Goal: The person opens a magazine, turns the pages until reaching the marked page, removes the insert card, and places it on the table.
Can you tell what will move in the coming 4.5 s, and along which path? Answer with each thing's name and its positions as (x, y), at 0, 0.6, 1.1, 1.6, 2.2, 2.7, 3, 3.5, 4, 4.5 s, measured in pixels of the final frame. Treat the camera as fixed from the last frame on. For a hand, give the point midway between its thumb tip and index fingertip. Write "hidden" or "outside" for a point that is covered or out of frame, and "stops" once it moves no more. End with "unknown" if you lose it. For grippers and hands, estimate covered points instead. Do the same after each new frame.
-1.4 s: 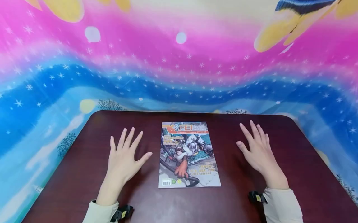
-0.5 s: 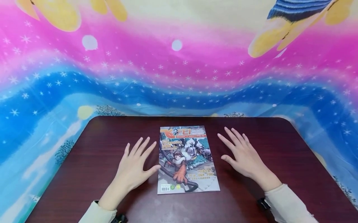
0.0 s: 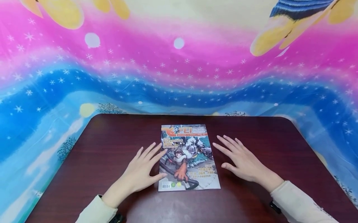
right hand: (219, 155) (215, 170) unknown

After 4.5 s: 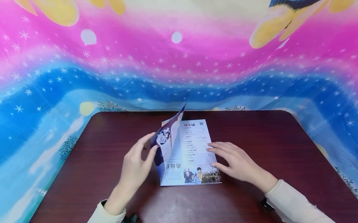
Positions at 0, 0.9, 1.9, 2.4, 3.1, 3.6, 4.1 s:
illustrated magazine: (183, 152) (171, 151) (165, 152) stops
left hand: (157, 141) (119, 155) (111, 177) (114, 179) (127, 175) (128, 175) (141, 170)
right hand: (211, 158) (216, 172) (215, 173) unknown

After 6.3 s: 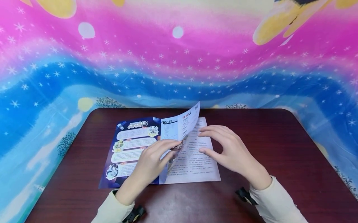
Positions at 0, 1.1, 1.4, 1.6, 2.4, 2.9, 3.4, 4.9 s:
left hand: (180, 148) (132, 151) (123, 155) (118, 157) (110, 171) (107, 174) (121, 172) (131, 170)
right hand: (200, 143) (206, 163) (210, 165) (211, 168) (213, 171) unknown

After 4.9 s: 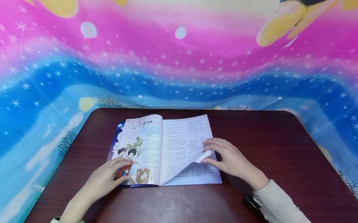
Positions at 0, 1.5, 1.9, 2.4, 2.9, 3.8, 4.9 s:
left hand: (132, 171) (192, 159) (188, 157) (176, 154) (157, 153) (127, 157) (114, 170)
right hand: (205, 158) (193, 155) (192, 153) (197, 149) (203, 154) (212, 168) (215, 172)

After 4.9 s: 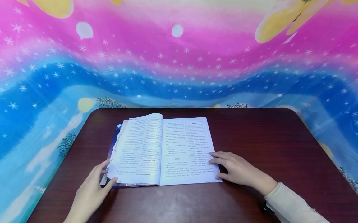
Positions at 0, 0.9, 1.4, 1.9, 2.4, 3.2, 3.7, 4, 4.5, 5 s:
left hand: (114, 171) (125, 173) (129, 173) (129, 173) (129, 173) (143, 170) (165, 171) (176, 170) (190, 162) (193, 159)

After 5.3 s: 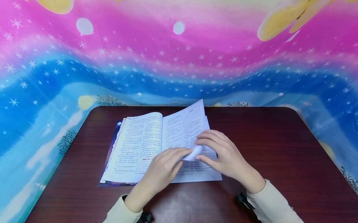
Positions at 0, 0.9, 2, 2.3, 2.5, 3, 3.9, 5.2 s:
left hand: (189, 157) (159, 152) (115, 156) (109, 158) (108, 161) (108, 166) (127, 167) (130, 169)
right hand: (197, 150) (208, 152) (212, 165) (212, 167) (212, 169) (214, 171) (213, 171) (209, 161)

